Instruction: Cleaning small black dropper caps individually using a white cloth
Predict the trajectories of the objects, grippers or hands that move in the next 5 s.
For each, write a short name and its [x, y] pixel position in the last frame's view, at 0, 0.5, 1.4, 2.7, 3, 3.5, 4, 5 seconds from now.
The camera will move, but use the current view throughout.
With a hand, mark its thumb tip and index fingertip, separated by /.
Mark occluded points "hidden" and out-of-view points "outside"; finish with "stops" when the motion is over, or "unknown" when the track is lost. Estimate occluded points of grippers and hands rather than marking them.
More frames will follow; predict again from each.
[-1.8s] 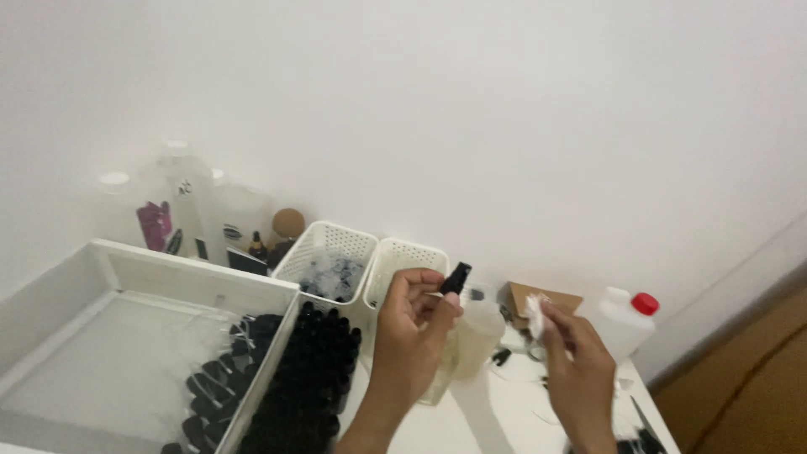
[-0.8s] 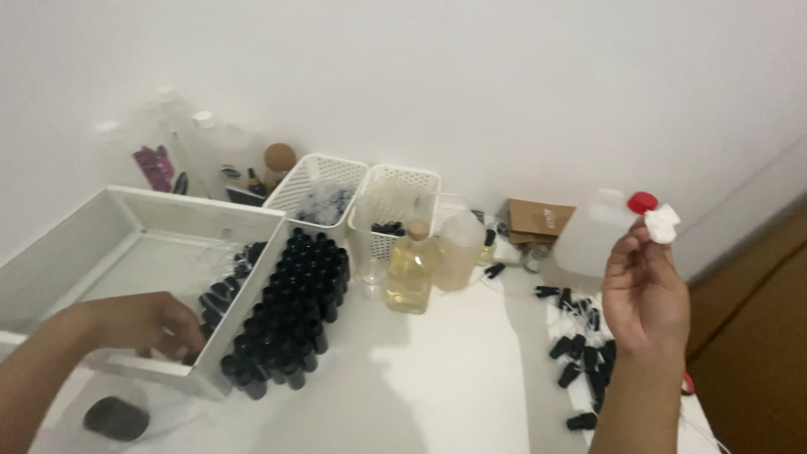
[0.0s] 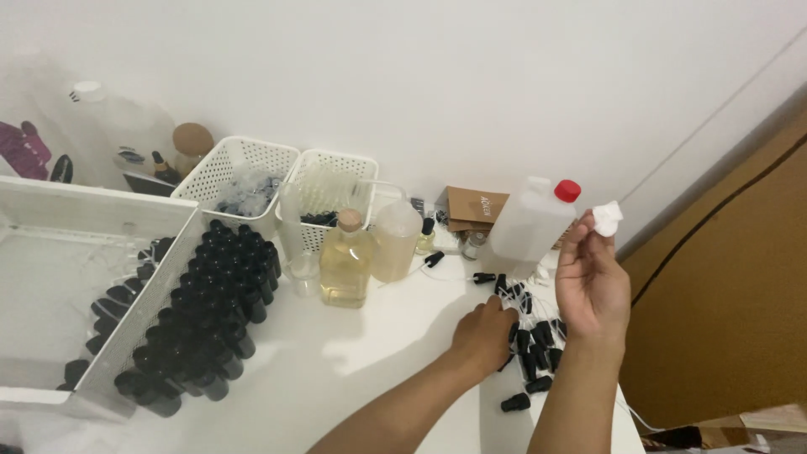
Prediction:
white cloth: [607, 218] [612, 218] [467, 219] [367, 170] [356, 172] [399, 154] [439, 132] [411, 171]
black cap with tube: [482, 321] [467, 310] [316, 166] [341, 178] [350, 181] [331, 175] [338, 176] [355, 181]
left hand: [490, 344]/[510, 328] [466, 323]/[473, 293] [332, 175]/[323, 150] [349, 180]/[346, 170] [345, 173]/[351, 183] [336, 176]/[338, 174] [345, 187]/[338, 169] [359, 192]/[356, 176]
right hand: [594, 236]/[601, 215] [594, 235]/[603, 214] [467, 222]/[465, 215] [374, 166]/[370, 163] [359, 172]/[356, 170] [404, 153]/[402, 151] [443, 137]/[447, 129] [421, 174]/[420, 166]

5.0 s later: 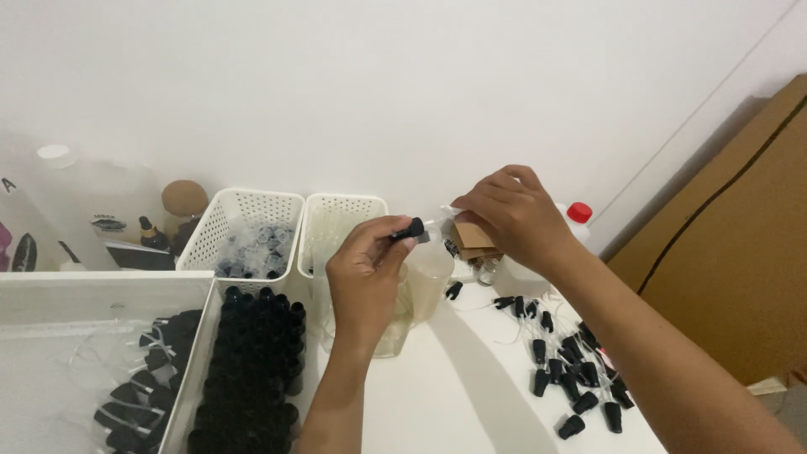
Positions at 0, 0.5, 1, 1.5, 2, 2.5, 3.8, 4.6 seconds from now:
white cloth: [450, 211] [449, 208] [487, 178] [430, 230] [484, 191] [400, 230] [416, 216] [417, 219]
black cap with tube: [409, 230] [397, 233] [378, 228] [401, 235] [376, 226] [403, 237] [407, 248] [403, 240]
left hand: [411, 239]/[406, 224] [407, 238]/[397, 223] [387, 238]/[380, 213] [407, 246]/[402, 221] [393, 236]/[358, 215] [387, 228]/[409, 218] [396, 239]/[409, 244] [389, 248]/[404, 241]
right hand: [460, 212]/[459, 205] [457, 206]/[459, 206] [495, 179]/[495, 176] [438, 234]/[432, 224] [496, 199]/[492, 192] [422, 237]/[408, 226] [441, 217]/[421, 217] [446, 216]/[420, 219]

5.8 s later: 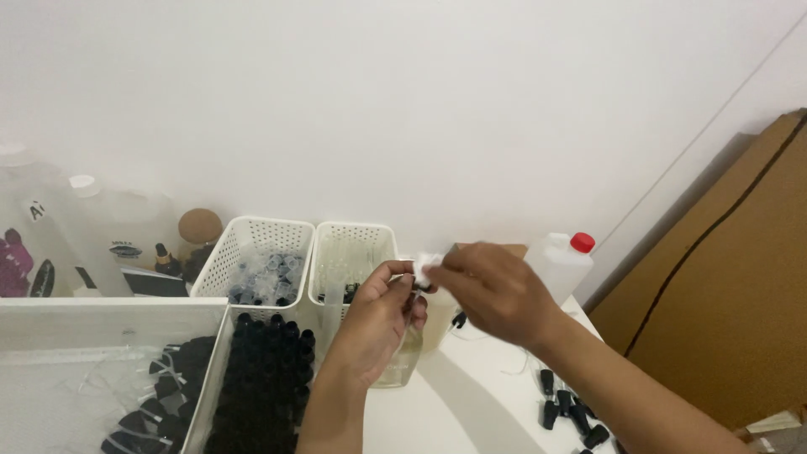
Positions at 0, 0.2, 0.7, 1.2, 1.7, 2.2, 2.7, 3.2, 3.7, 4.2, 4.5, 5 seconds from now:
white cloth: [425, 267] [441, 241] [433, 241] [429, 255] [432, 256] [423, 270] [426, 278] [428, 287] [429, 291] [433, 271] [433, 273] [438, 267]
black cap with tube: [422, 285] [425, 270] [424, 274] [421, 277] [421, 281] [418, 290] [419, 287] [428, 269] [438, 272] [437, 269] [437, 276] [433, 282]
left hand: [409, 277]/[419, 273] [415, 276]/[422, 272] [412, 274]/[419, 280] [410, 274]/[421, 279] [413, 278]/[423, 278] [413, 277]/[413, 293] [413, 282]/[422, 286] [417, 277]/[422, 288] [427, 290]/[427, 288] [428, 288]/[426, 276] [429, 293]/[427, 281] [435, 295]/[423, 267]
right hand: [446, 275]/[431, 270] [454, 249]/[447, 245] [449, 248]/[439, 247] [445, 262]/[436, 261] [446, 266]/[437, 261] [440, 275]/[429, 275] [454, 275]/[433, 284] [446, 296]/[428, 291] [454, 295]/[433, 294] [446, 277]/[439, 276] [454, 276]/[436, 278] [458, 275]/[437, 270]

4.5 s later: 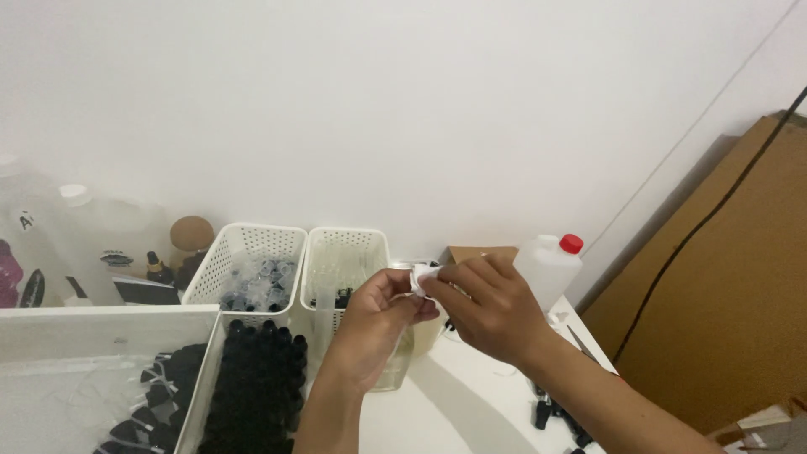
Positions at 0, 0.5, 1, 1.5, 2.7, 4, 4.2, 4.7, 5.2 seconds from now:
white cloth: [424, 277] [429, 271] [418, 281] [426, 260] [554, 280] [630, 283] [631, 279] [569, 272] [566, 271]
black cap with tube: [429, 280] [425, 286] [430, 271] [425, 278] [418, 266] hidden hidden hidden hidden
black cap with tube: [541, 414] [541, 414] [541, 414] [541, 414] [541, 414] [541, 414] [541, 414] [542, 412] [504, 397]
left hand: [421, 297]/[419, 285] [428, 299]/[415, 271] [419, 300]/[411, 273] [421, 285]/[413, 266] [404, 288]/[409, 254] outside outside/[329, 405] [545, 430]/[533, 405] [510, 399]/[503, 398]
right hand: [445, 280]/[427, 282] [449, 279]/[428, 275] [440, 288]/[423, 287] [441, 266]/[431, 267] [561, 292]/[562, 274] [648, 290]/[637, 279] [646, 286]/[640, 279] [575, 283]/[570, 276] [572, 283]/[573, 276]

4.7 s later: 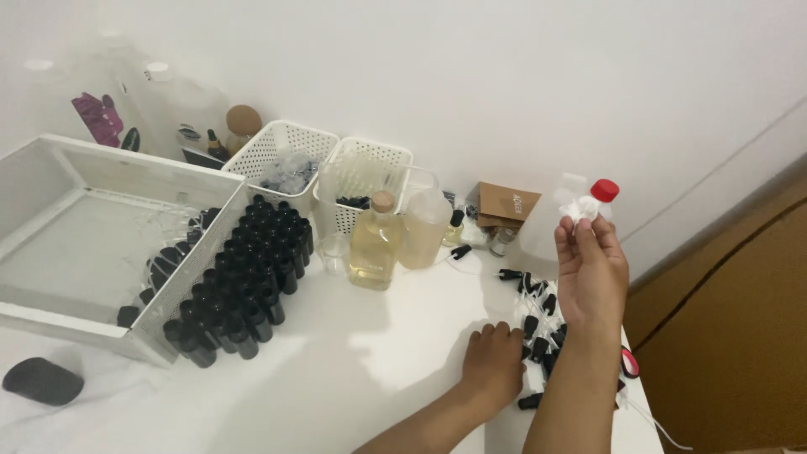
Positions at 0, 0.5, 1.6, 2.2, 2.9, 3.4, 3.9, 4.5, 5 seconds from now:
white cloth: [581, 209] [580, 209] [464, 209] [416, 190] [414, 199] [415, 196] [417, 202] [403, 186] [370, 163]
black cap with tube: [523, 352] [470, 312] [366, 184] [376, 179] [375, 194] [367, 187] [359, 177] [381, 193] [353, 177]
left hand: [521, 368]/[517, 344] [476, 315]/[472, 315] [378, 193]/[391, 179] [401, 195]/[407, 194] [397, 198]/[402, 194] [399, 199]/[398, 188] [375, 183]/[386, 176] [397, 201]/[394, 188] [367, 179]/[369, 175]
right hand: [583, 222]/[583, 215] [583, 223]/[587, 217] [477, 208]/[468, 204] [426, 199]/[433, 184] [410, 210]/[412, 204] [415, 209]/[415, 201] [413, 210]/[412, 206] [415, 195]/[407, 178] [389, 180]/[373, 161]

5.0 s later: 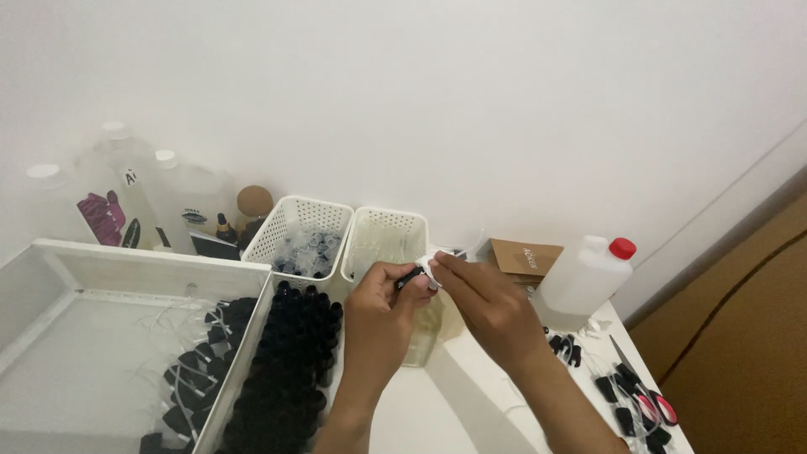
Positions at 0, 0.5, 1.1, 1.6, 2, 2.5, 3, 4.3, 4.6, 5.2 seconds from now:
white cloth: [430, 266] [441, 264] [484, 253] [485, 224] [438, 253] [434, 252] [461, 244] [424, 263] [432, 260] [433, 242]
black cap with tube: [409, 279] [414, 275] [419, 280] [404, 273] [410, 275] [408, 268] [404, 267] [398, 267] [399, 255] [425, 279]
left hand: [423, 279]/[419, 271] [420, 276]/[415, 269] [428, 289]/[422, 271] [413, 280]/[409, 267] [415, 282]/[417, 269] [417, 276]/[412, 263] [399, 261]/[400, 266] [403, 264]/[395, 253] [407, 263]/[404, 248] [421, 282]/[424, 291]
right hand: [448, 280]/[435, 266] [456, 256]/[460, 258] [497, 244]/[498, 246] [496, 227]/[496, 227] [454, 253]/[451, 249] [439, 260]/[448, 254] [470, 240]/[478, 243] [434, 274]/[429, 263] [430, 272]/[431, 271] [434, 248]/[440, 245]

